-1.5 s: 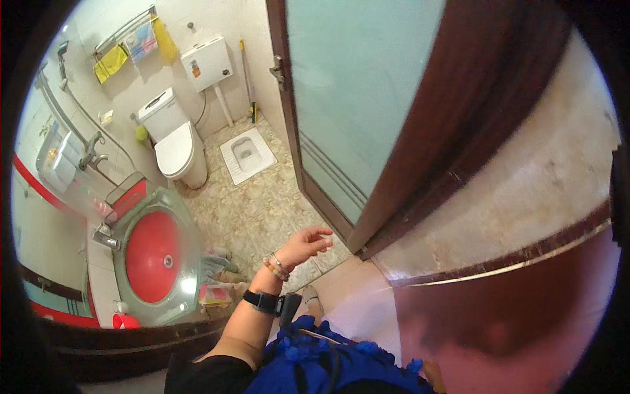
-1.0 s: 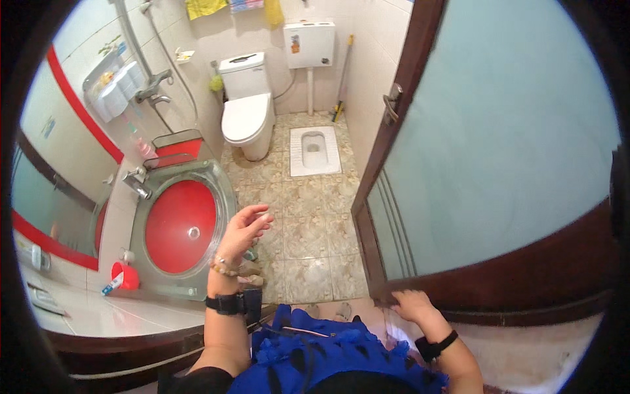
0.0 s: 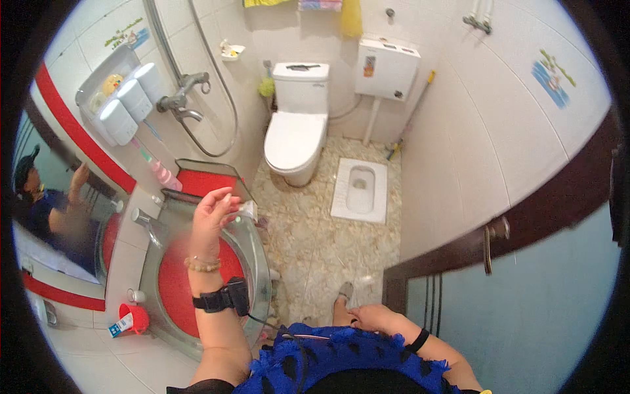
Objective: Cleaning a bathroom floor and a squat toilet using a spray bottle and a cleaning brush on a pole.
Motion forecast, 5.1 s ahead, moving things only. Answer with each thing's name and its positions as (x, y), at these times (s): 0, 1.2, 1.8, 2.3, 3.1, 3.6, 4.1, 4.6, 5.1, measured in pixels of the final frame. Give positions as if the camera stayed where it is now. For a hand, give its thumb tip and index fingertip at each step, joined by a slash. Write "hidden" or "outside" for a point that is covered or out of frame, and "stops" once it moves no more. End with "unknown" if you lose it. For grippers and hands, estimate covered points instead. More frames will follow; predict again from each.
grey handheld shower head: hidden outside hidden hidden outside (185, 5) (116, 124) (175, 246) (194, 265)
left hand: (227, 198)/(230, 190) outside unknown
right hand: (355, 325)/(351, 313) (339, 152)/(341, 148) (336, 152)/(338, 151) (333, 156)/(333, 154) (344, 169)/(347, 167) (345, 160)/(340, 158) (331, 169)/(323, 167) (258, 163)/(249, 167) (285, 171)/(278, 176)

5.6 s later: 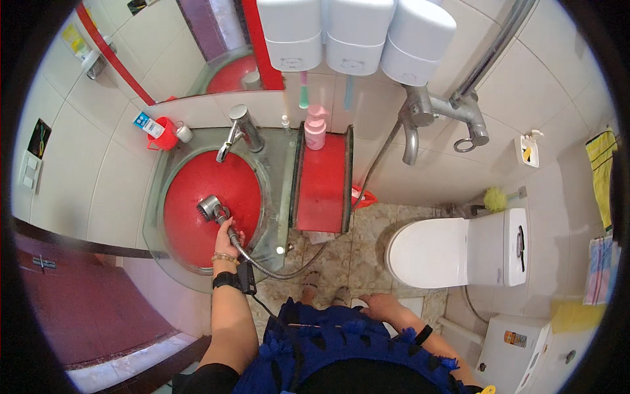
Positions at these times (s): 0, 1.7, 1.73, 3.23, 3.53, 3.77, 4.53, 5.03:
pink plastic bottle: hidden hidden hidden (288, 217) (288, 217) (288, 217) (293, 220) (305, 274)
green spray nozzle with red trigger: hidden hidden hidden (289, 208) (289, 208) (289, 208) (303, 220) (304, 265)
left hand: (229, 217)/(231, 222) (191, 308)/(199, 310) (194, 315)/(200, 317) (319, 342)/(321, 327) (298, 332)/(292, 324) (279, 335)/(273, 330) (267, 330)/(262, 327) (291, 322)/(285, 317)
right hand: (363, 311)/(362, 297) (371, 321)/(366, 309) (371, 321)/(366, 310) (303, 270)/(299, 260) (293, 246)/(289, 234) (295, 218)/(296, 214) (302, 217)/(303, 216) (307, 266)/(303, 258)

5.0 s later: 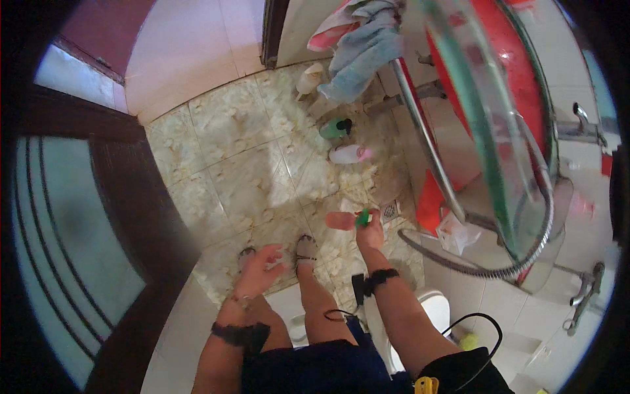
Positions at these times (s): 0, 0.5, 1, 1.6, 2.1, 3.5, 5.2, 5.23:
pink plastic bottle: (341, 221) (330, 294) (339, 329) (346, 313) (356, 331) outside outside outside
green spray nozzle with red trigger: (364, 218) (353, 298) (377, 332) (402, 312) (413, 329) outside hidden hidden
left hand: (284, 265)/(280, 247) (327, 312)/(330, 279) (340, 354)/(330, 303) (279, 338)/(275, 311) (329, 358)/(333, 322) outside outside outside
right hand: (362, 221)/(370, 211) (347, 326)/(384, 292) (348, 329)/(357, 319) (386, 303)/(388, 302) (396, 322)/(397, 320) outside unknown

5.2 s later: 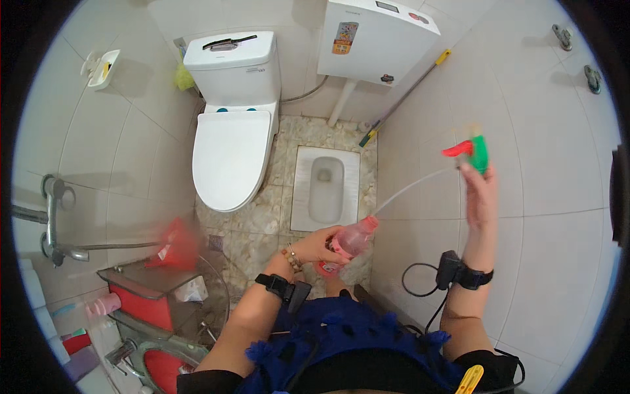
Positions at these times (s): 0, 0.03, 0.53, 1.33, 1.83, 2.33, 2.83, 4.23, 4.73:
pink plastic bottle: (345, 245) (345, 246) (323, 244) (316, 238) (268, 269) (245, 263) (237, 258) (266, 240) (332, 163)
green spray nozzle with red trigger: (476, 153) (486, 154) (522, 192) (506, 186) (488, 176) (465, 162) (453, 170) (473, 212) (502, 223)
left hand: (347, 262)/(355, 236) (346, 262)/(351, 237) (332, 249)/(319, 238) (326, 246)/(311, 232) (271, 266)/(267, 266) (247, 258)/(242, 260) (243, 253)/(234, 257) (272, 242)/(252, 233) (345, 168)/(330, 163)
right hand: (459, 168)/(464, 150) (470, 166)/(475, 149) (509, 193)/(518, 181) (491, 191)/(500, 178) unknown

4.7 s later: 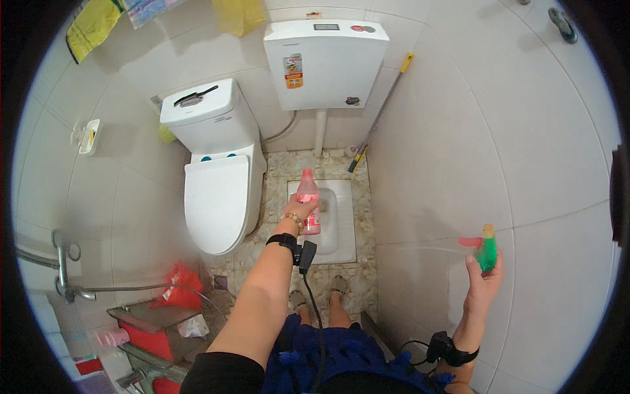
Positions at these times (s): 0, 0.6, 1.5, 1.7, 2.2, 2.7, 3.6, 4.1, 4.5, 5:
pink plastic bottle: (308, 201) (311, 235) (247, 289) (261, 307) (252, 334) (252, 337) (234, 305) (223, 297) (229, 301) (222, 298)
green spray nozzle with red trigger: (486, 251) (438, 231) (228, 194) (176, 189) (156, 237) (182, 268) (160, 261) (188, 293) (196, 299) (180, 290)
left hand: (320, 205)/(308, 200) (322, 252)/(304, 225) (256, 291)/(240, 285) (263, 304)/(256, 307) (246, 332)/(254, 332) (250, 333)/(247, 341) (249, 305)/(223, 306) (239, 303)/(207, 296) (245, 311)/(211, 293) (241, 308)/(206, 294)
right hand: (470, 257)/(484, 244) (423, 243)/(437, 222) (225, 231)/(224, 170) (185, 225)/(177, 170) (169, 260)/(152, 222) (193, 285)/(176, 259) (177, 282)/(150, 250) (202, 299)/(173, 284) (210, 303)/(170, 289) (209, 298)/(151, 266)

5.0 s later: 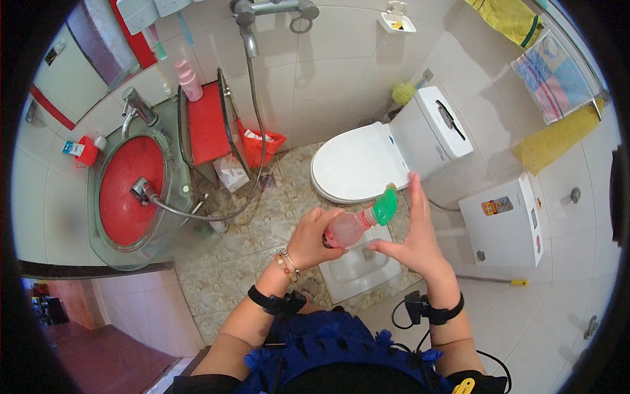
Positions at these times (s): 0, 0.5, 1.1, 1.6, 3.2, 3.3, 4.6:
pink plastic bottle: (345, 230) (358, 234) (354, 233) (356, 222) (366, 231) (370, 230) (350, 246)
green spray nozzle with red trigger: (385, 206) (401, 247) (394, 212) (400, 202) (408, 210) (414, 224) (406, 215)
left hand: (342, 251)/(342, 212) (348, 253)/(354, 216) (348, 255)/(356, 217) (350, 245)/(352, 204) (360, 256)/(373, 217) (362, 255)/(373, 216) (350, 263)/(369, 231)
right hand: (379, 235)/(412, 176) (383, 224)/(379, 179) (396, 228)/(390, 207) (390, 206)/(397, 175) (395, 226)/(395, 184) (396, 218)/(399, 177) (432, 262)/(414, 205)

